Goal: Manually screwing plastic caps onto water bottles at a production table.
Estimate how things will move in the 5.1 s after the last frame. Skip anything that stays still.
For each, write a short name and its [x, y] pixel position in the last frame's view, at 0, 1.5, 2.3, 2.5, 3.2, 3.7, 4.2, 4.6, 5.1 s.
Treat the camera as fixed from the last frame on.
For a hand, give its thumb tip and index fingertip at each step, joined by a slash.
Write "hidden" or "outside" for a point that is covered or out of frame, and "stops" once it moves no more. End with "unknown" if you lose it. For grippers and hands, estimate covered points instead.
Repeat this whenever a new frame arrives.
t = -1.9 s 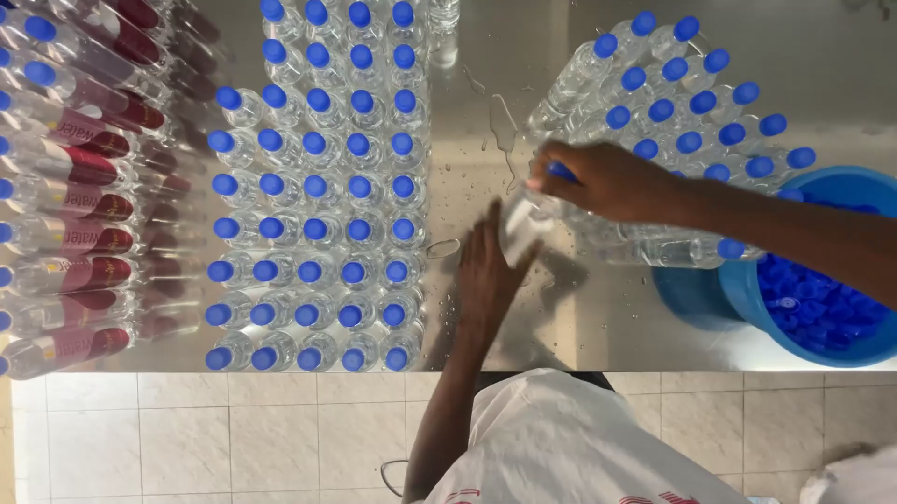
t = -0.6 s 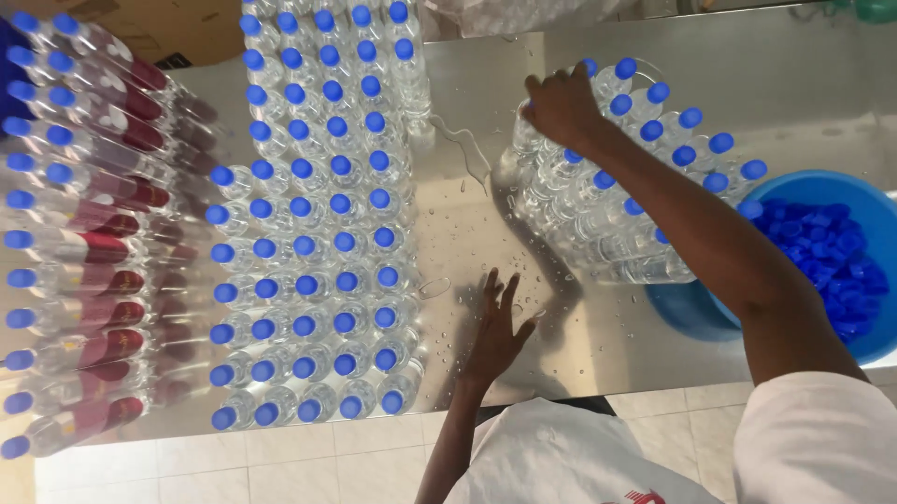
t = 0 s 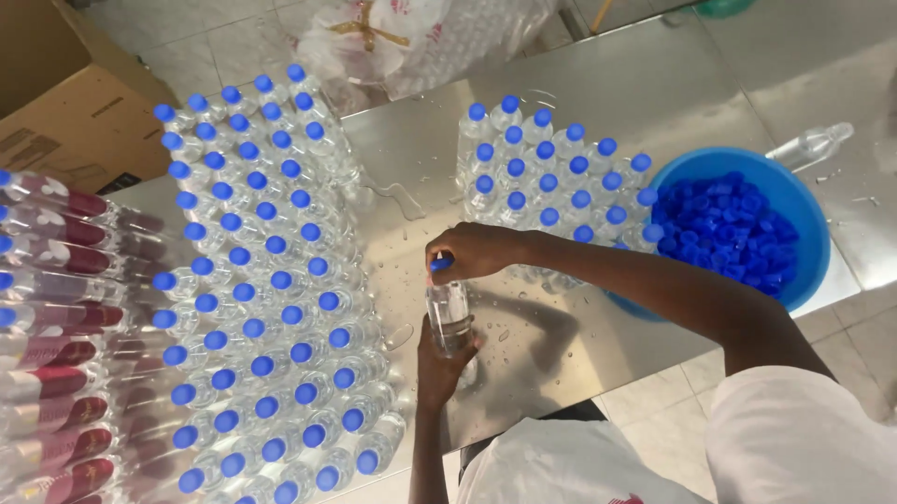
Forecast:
clear water bottle with blue cap: [448, 308] [493, 349] [337, 188] stops
clear water bottle with blue cap: [479, 207] [479, 207] hidden hidden [455, 287] [478, 350] [503, 401] [481, 351] [428, 289]
left hand: [490, 342]/[449, 304] [494, 394]/[475, 341] [484, 356]/[440, 322] [484, 364]/[447, 332] [492, 346]/[434, 300] [501, 382]/[468, 328] [508, 449]/[514, 390] [501, 373]/[501, 343] [440, 303]/[435, 276]
right hand: [434, 282]/[433, 273] [510, 304]/[523, 302] [324, 170]/[330, 161] [409, 158]/[424, 148] [470, 287]/[462, 267] [488, 313]/[515, 316] [535, 378]/[519, 353] [514, 334]/[531, 339] [450, 294]/[457, 277]

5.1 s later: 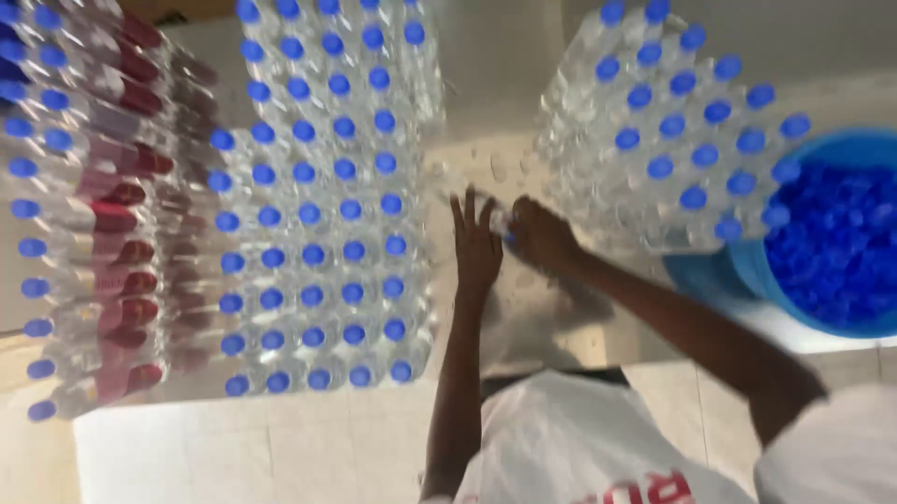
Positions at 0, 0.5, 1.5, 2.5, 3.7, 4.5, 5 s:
clear water bottle with blue cap: [484, 218] [521, 244] [450, 166] [428, 115] stops
clear water bottle with blue cap: [577, 106] [577, 106] [577, 106] [519, 252] [548, 320] [432, 152] [430, 152]
left hand: [491, 237]/[493, 207] [521, 266]/[515, 224] [500, 223]/[445, 193] [544, 293]/[491, 228] [536, 358]/[541, 303] [500, 296]/[470, 253] [518, 295]/[503, 255]
right hand: [504, 230]/[515, 213] [535, 248]/[525, 217] [439, 141]/[449, 127] [532, 231]/[533, 214] [586, 295]/[595, 301] [426, 134]/[426, 113] [592, 166]/[600, 147]

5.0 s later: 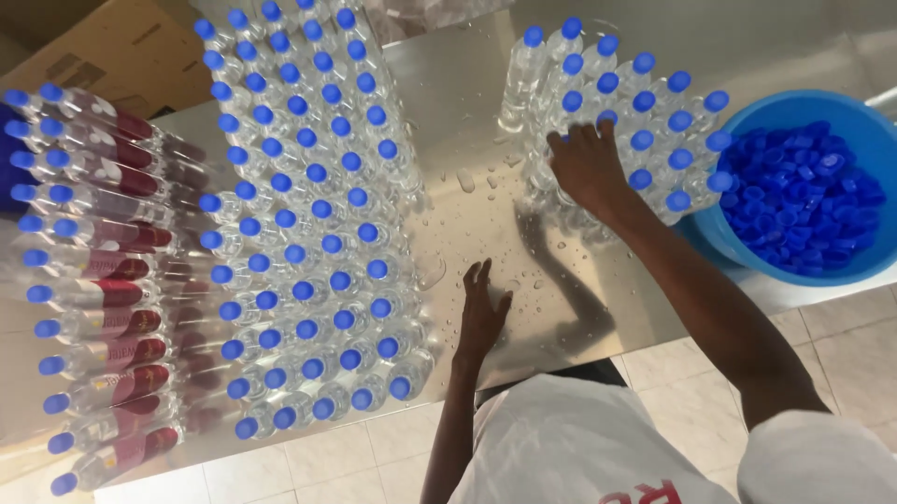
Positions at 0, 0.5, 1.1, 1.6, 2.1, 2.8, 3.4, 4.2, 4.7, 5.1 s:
clear water bottle with blue cap: [559, 171] [519, 301] [540, 306] [554, 314] [458, 241] [407, 204] stops
clear water bottle with blue cap: [582, 184] [582, 184] [582, 184] [582, 184] [582, 184] [590, 191] [535, 309] [557, 311] [464, 251] [417, 237]
left hand: [510, 294]/[489, 259] [538, 336]/[521, 280] [538, 347]/[534, 290] [533, 341]/[545, 297] [487, 252]/[435, 230] [525, 280]/[493, 248] [539, 342]/[543, 296] [558, 343]/[547, 294] [491, 266]/[445, 244] [490, 277]/[458, 260]
right hand: [555, 162]/[559, 144] [528, 284]/[522, 263] [559, 298]/[569, 285] [567, 286]/[573, 303] [453, 223]/[454, 205] [590, 192]/[596, 169] [567, 285]/[556, 267] [582, 283]/[603, 292] [472, 248]/[470, 231] [460, 215]/[451, 190]

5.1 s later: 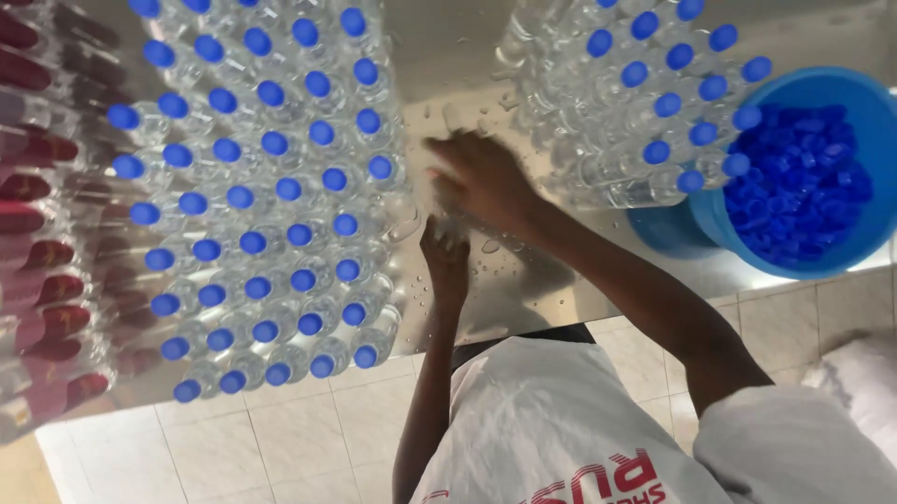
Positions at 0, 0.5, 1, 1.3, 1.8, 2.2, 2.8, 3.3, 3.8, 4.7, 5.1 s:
clear water bottle with blue cap: [600, 112] [561, 168] [508, 276] [521, 282] [514, 292] [456, 244] [394, 229] stops
clear water bottle with blue cap: [568, 85] [568, 85] [568, 85] [568, 85] [568, 85] [568, 85] [575, 97] [535, 238] [548, 299] [527, 364] [520, 390]
left hand: [466, 238]/[432, 215] [518, 246]/[485, 206] [516, 309]/[513, 248] [523, 319]/[522, 255] [515, 310]/[533, 259] [473, 254]/[437, 218] [464, 252]/[460, 238] [552, 289]/[503, 214] [544, 333]/[535, 280] [511, 381]/[535, 320] [501, 395]/[552, 393]
right hand: [441, 169]/[433, 138] [561, 163]/[570, 141] [546, 256]/[539, 244] [551, 250]/[560, 252] [558, 264]/[580, 280] [464, 242]/[463, 218] [567, 79]/[584, 45] [550, 221]/[539, 200] [580, 255]/[600, 267] [580, 299]/[571, 282] [583, 360]/[580, 321]

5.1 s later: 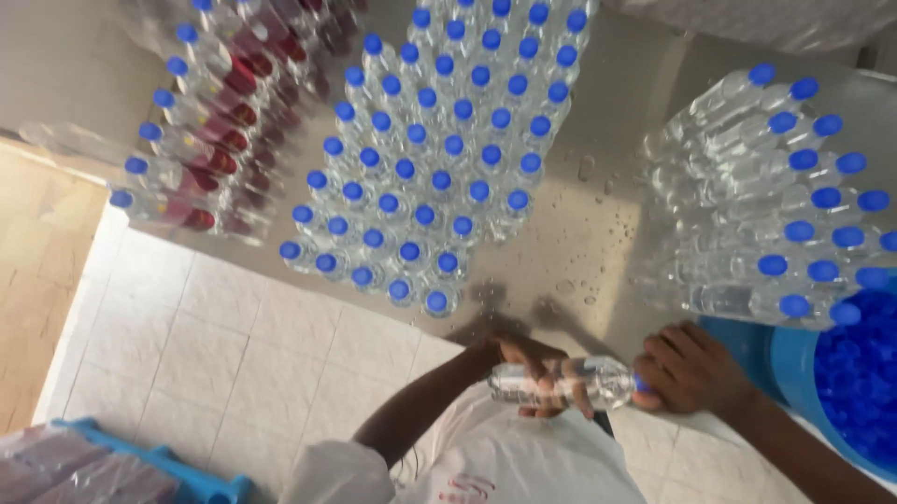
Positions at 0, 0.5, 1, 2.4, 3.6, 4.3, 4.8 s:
clear water bottle with blue cap: [572, 382] [581, 332] [503, 255] [500, 242] stops
clear water bottle with blue cap: [715, 266] [715, 266] [715, 266] [598, 323] [577, 290] [580, 373] [569, 319]
left hand: [545, 384]/[586, 413] [558, 347]/[587, 308] [513, 289]/[486, 267] [578, 360]/[602, 305] [578, 332]/[580, 287] [529, 392]/[562, 397] [539, 323]/[571, 292]
right hand: [636, 393]/[643, 362] [625, 320]/[639, 355] [504, 251]/[504, 230] [647, 315]/[645, 311] [631, 282]/[613, 254] [632, 402]/[632, 363] [603, 312]/[603, 327]

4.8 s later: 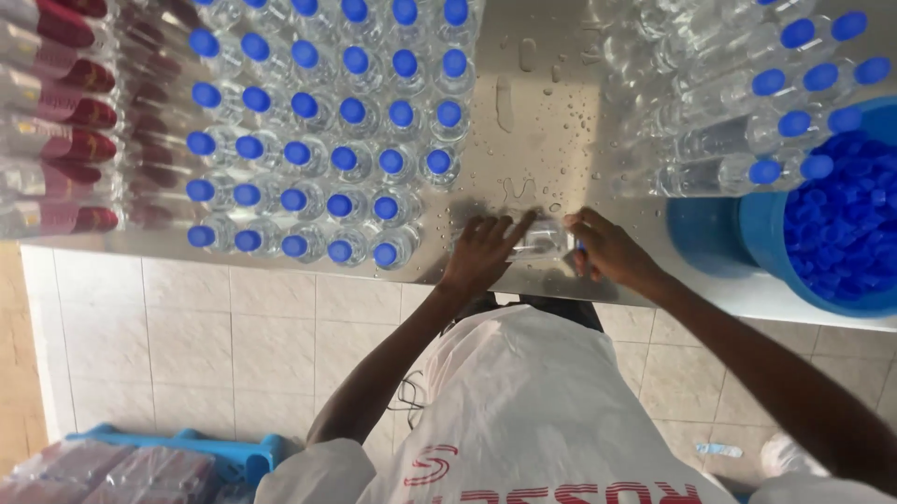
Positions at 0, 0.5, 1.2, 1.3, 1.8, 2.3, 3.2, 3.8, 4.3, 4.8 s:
clear water bottle with blue cap: [533, 241] [429, 222] stops
clear water bottle with blue cap: [708, 176] [708, 176] [619, 217] [614, 244] [505, 233] [531, 246] [525, 265] [428, 272] [428, 252] [428, 252]
left hand: [506, 247]/[532, 210] [449, 246]/[452, 226] [555, 266]/[544, 204] [583, 297]/[584, 207] [533, 251]/[515, 215] [547, 282]/[543, 222] [527, 257]/[560, 239] [438, 285]/[437, 267] [465, 264]/[473, 253] [530, 224]/[535, 207]
right hand: [568, 225]/[570, 240] [471, 217]/[461, 188] [632, 234]/[652, 214] [610, 257]/[623, 230] [577, 216]/[572, 188] [567, 214]/[565, 211] [579, 253]/[601, 278] [424, 279]/[412, 253] [654, 85]/[668, 56] outside

